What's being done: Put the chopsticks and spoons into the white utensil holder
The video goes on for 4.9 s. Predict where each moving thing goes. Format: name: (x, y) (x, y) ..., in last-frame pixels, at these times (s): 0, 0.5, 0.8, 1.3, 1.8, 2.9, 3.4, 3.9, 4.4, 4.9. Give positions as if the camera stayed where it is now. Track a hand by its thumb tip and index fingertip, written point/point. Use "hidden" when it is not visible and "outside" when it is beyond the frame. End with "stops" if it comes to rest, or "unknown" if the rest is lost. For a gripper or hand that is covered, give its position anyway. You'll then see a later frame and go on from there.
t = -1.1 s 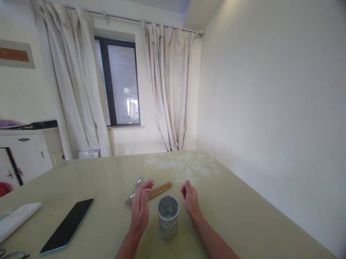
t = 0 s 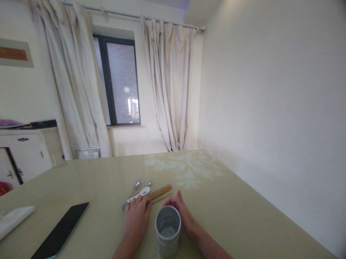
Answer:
wooden chopstick: hidden (166, 188) (175, 189) (190, 180) (179, 198) (172, 202) stops
dark wooden chopstick: hidden hidden hidden hidden hidden (161, 188) (179, 188) (204, 185) (178, 201) (177, 203)
left hand: (148, 202)/(150, 204) (156, 197)/(160, 199) (161, 200)/(165, 199) (155, 200)/(160, 197) (145, 200)/(149, 197) (152, 199)/(153, 202) (162, 204)/(167, 199) (145, 201)/(149, 198) (148, 203)/(150, 204) (149, 201)/(149, 203)
right hand: (179, 189)/(164, 208) (174, 187)/(168, 193) (179, 183)/(176, 187) (200, 174)/(197, 175) (189, 183)/(185, 184) (181, 185)/(172, 195) (178, 185)/(175, 192) (211, 173)/(208, 178) (177, 192)/(176, 203) (174, 193)/(175, 203)

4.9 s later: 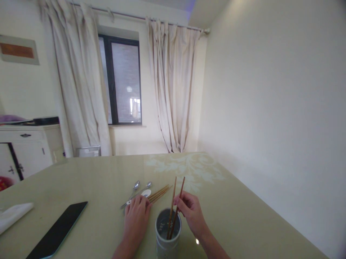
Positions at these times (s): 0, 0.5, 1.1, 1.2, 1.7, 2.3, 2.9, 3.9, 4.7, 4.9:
wooden chopstick: hidden (173, 195) (212, 186) (210, 187) (177, 209) (174, 213) (180, 205) (176, 206) stops
wooden chopstick: hidden hidden hidden hidden hidden (161, 199) (161, 199) (172, 197) (190, 195) (179, 203)
left hand: (148, 203)/(148, 205) (161, 205)/(163, 207) (145, 204)/(148, 200) (146, 204)/(149, 203) (148, 203)/(149, 204) (150, 205)/(152, 207) (151, 204)/(152, 206) (165, 206)/(167, 204) (144, 204)/(146, 204) (145, 204)/(146, 206)
right hand: (174, 196)/(175, 207) (179, 189)/(175, 200) (218, 176)/(211, 184) (217, 176)/(210, 184) (176, 195)/(175, 206) (169, 207)/(172, 213) (185, 188)/(182, 194) (174, 191)/(174, 199) (198, 182)/(195, 188) (181, 192)/(178, 201)

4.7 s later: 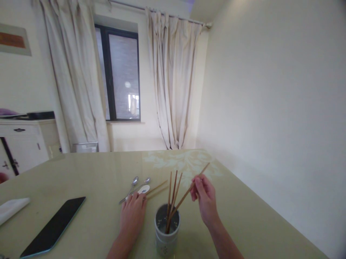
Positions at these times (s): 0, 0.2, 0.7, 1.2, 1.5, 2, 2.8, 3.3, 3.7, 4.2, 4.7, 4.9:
wooden chopstick: (189, 191) (178, 198) hidden hidden hidden hidden hidden hidden hidden hidden hidden hidden
wooden chopstick: (155, 194) (155, 194) (166, 191) (175, 191) (207, 181) (177, 205) (183, 211) stops
wooden chopstick: (153, 189) (153, 189) (153, 189) (153, 189) (153, 189) (153, 189) (174, 186) (196, 180) (183, 192) (174, 203) hidden hidden
white ceramic spoon: (142, 190) (142, 190) (142, 190) (142, 190) (142, 190) (142, 190) (142, 190) (142, 190) (147, 192) (148, 197) stops
left hand: (142, 200)/(144, 199) (143, 199)/(145, 201) (157, 198)/(162, 197) (160, 200)/(164, 200) (144, 200)/(147, 197) (141, 201)/(143, 196) (156, 198)/(159, 199) (136, 199)/(140, 191) (141, 199)/(145, 198) (129, 196)/(132, 195) (129, 196)/(130, 197) (127, 194)/(130, 193)
right hand: (197, 178)/(193, 184) (180, 188)/(177, 196) (171, 188)/(170, 194) (178, 183)/(175, 190) (214, 172)/(207, 175) (187, 183)/(180, 187) (181, 181)/(179, 187) (206, 173)/(202, 177) (187, 181)/(185, 184) (173, 204)/(177, 202) (182, 186)/(178, 201) (181, 186)/(177, 201)

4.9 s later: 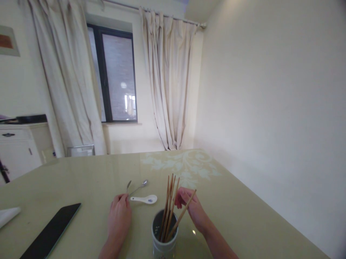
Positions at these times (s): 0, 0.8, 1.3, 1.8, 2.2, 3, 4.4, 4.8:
wooden chopstick: (182, 214) (173, 208) hidden hidden hidden hidden hidden hidden
large metal spoon: (127, 191) (140, 181) (164, 195) (177, 192) (175, 202) (165, 218) hidden (158, 225)
small long-handled metal spoon: (135, 191) (135, 191) (135, 191) (135, 191) (135, 191) (130, 191) (188, 195) (170, 204)
left hand: (125, 198)/(128, 196) (134, 189)/(134, 188) (153, 198)/(153, 202) (146, 192)/(147, 191) (129, 201)/(131, 197) (121, 198)/(124, 198) (157, 209)/(163, 199) (147, 196)/(151, 192)
right hand: (180, 188)/(176, 203) (174, 198)/(179, 202) (175, 200)/(175, 199) (188, 187)/(187, 195) (185, 190)/(182, 196) (169, 205)/(169, 215) (199, 180)/(194, 186) (174, 196)/(172, 205)

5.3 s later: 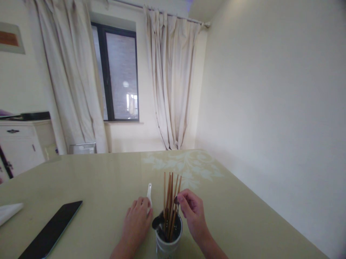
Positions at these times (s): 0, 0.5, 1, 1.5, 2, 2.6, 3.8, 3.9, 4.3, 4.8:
large metal spoon: (160, 224) (160, 224) (160, 224) (160, 224) (160, 224) (164, 218) (163, 222) (164, 222) (165, 224) (162, 215)
small long-handled metal spoon: (175, 209) (178, 197) stops
white ceramic spoon: (149, 197) (155, 193) (169, 201) (194, 199) (179, 205) stops
left hand: (148, 208)/(150, 208) (155, 203)/(156, 196) (168, 211)/(171, 202) (166, 207)/(168, 211) (172, 213)/(165, 210) (169, 206)/(166, 212) (153, 220)/(168, 213) (155, 222)/(168, 213) (165, 234)/(169, 210) (171, 218)/(169, 211)
right hand: (179, 194)/(177, 205) (180, 186)/(178, 199) (175, 190)/(174, 197) (200, 180)/(196, 188) (185, 189)/(183, 197) stops

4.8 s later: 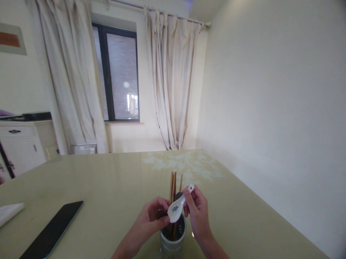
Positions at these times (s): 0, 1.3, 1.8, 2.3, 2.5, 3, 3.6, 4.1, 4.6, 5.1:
white ceramic spoon: (179, 205) (185, 200) (197, 188) (183, 186) (189, 179) (185, 203) (180, 211) (178, 223) stops
left hand: (171, 219)/(169, 212) (171, 217)/(165, 212) (172, 214)/(169, 203) (174, 214)/(176, 204) (173, 213)/(175, 202) stops
right hand: (184, 188)/(185, 198) (191, 183)/(189, 191) (201, 180)/(199, 186) (188, 185)/(191, 186) (188, 185)/(190, 181) (184, 191)/(178, 195) (173, 202)/(173, 203) (177, 199)/(175, 200) (177, 193)/(174, 195) (176, 198)/(176, 206)

